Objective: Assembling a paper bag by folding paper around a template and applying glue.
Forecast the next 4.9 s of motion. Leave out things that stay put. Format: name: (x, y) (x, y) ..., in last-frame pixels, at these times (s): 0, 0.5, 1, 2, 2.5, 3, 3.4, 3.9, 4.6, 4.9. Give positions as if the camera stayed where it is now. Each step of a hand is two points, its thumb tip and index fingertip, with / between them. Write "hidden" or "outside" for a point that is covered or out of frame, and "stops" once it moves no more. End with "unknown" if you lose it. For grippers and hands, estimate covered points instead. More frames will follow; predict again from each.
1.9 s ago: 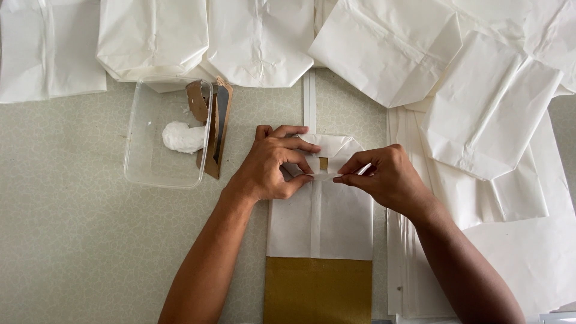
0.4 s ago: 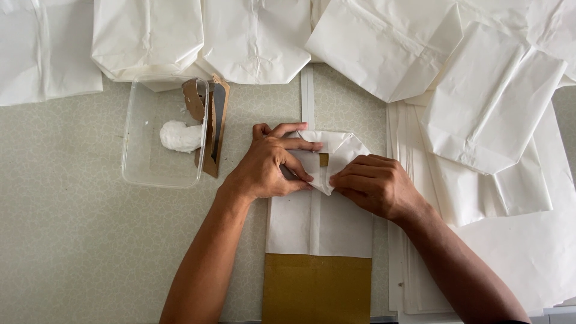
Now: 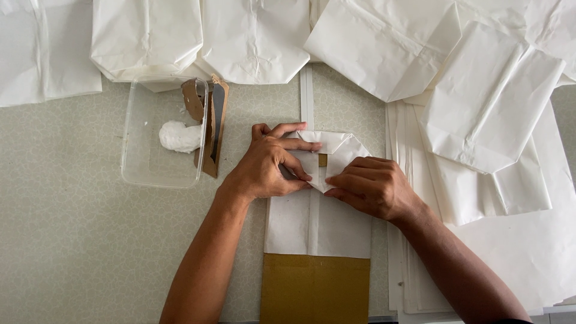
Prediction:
white paper bag: (318, 198) (317, 196) (318, 197) (309, 208) (301, 213) (317, 202) (316, 200) stops
brown cardboard glue spreader: (193, 99) (193, 99) (193, 99) (189, 103) (176, 115) (282, 121) (333, 172) (321, 171) (321, 171) (314, 172)
left hand: (310, 188)/(309, 182) (315, 180)/(310, 178) (316, 181)/(310, 180) (308, 171)/(299, 164) (298, 166)/(299, 150) (315, 192)/(304, 187) (311, 185)/(301, 186) (304, 173)/(295, 175) (300, 177)/(296, 175) (290, 170)/(289, 171)
right hand: (333, 185)/(331, 189) (331, 173)/(328, 165) (322, 172)/(318, 170) (188, 100)/(207, 97) (172, 108)/(181, 106) (307, 130)/(308, 121) (341, 173)/(342, 165) (330, 170)/(328, 167) (325, 167)/(331, 167) (317, 181)/(322, 174)

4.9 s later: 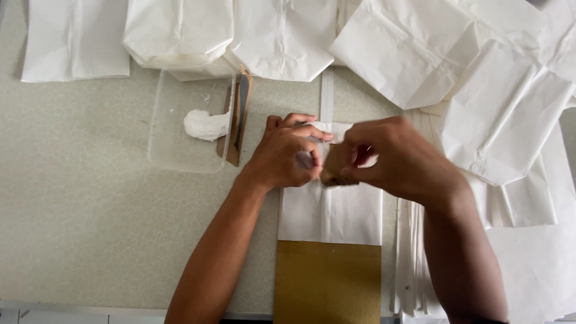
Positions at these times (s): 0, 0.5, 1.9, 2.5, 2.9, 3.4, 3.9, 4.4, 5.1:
brown cardboard glue spreader: (337, 167) (199, 125) (223, 90) stops
left hand: (309, 166)/(309, 167) (298, 146)/(313, 130) (326, 172)/(322, 166) (329, 158)/(326, 150) (327, 153)/(328, 149) (327, 154)/(330, 152) (325, 154)/(333, 147) (325, 154)/(333, 148) (325, 156)/(324, 150)
right hand: (340, 176)/(347, 168) (225, 126)/(221, 122) (347, 172)/(346, 165) (344, 155)/(348, 153) (345, 153)/(348, 153) (340, 146)/(347, 143) stops

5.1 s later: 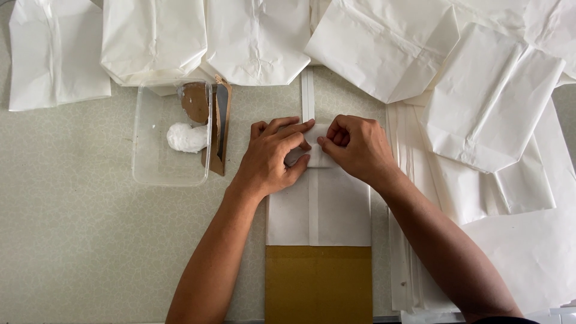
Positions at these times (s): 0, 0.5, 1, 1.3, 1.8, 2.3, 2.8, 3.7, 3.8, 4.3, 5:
gold cardboard template: (319, 283) (319, 283) (319, 283) (333, 283) stops
left hand: (308, 158)/(307, 151) (309, 158)/(305, 153) (307, 159)/(308, 140) (301, 166)/(308, 144) (299, 169)/(308, 147) (301, 163)/(306, 149) (300, 158)/(306, 148) stops

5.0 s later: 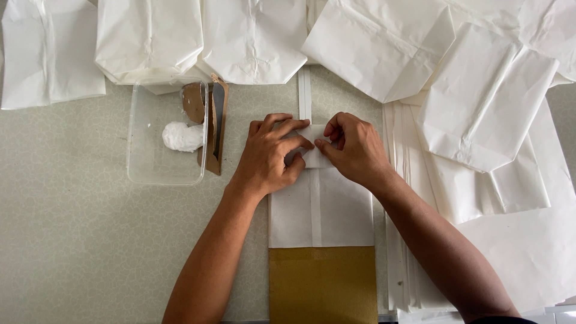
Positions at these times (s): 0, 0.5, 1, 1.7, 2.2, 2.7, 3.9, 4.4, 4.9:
white paper bag: (320, 187) (320, 187) (320, 188) (321, 188) (323, 190) (322, 189) (311, 196) (309, 196) (313, 185)
gold cardboard template: (322, 283) (322, 283) (322, 283) (322, 283) (322, 283) (322, 283) (302, 300) (304, 297) (314, 287)
left hand: (298, 157)/(309, 150) (297, 158)/(310, 142) (298, 159)/(309, 149) (312, 152)/(308, 148) (306, 140)/(312, 137) (305, 155)/(312, 131) (303, 134)/(304, 125) (295, 130)/(296, 143) (285, 125)/(294, 134)
right hand: (319, 143)/(329, 139) (319, 144)/(325, 138) (320, 176)/(324, 153) (325, 152)/(318, 149) (327, 133)/(329, 130) (326, 139)/(330, 132) (316, 156)/(333, 138) (305, 133)/(317, 149) (324, 125)/(332, 143)

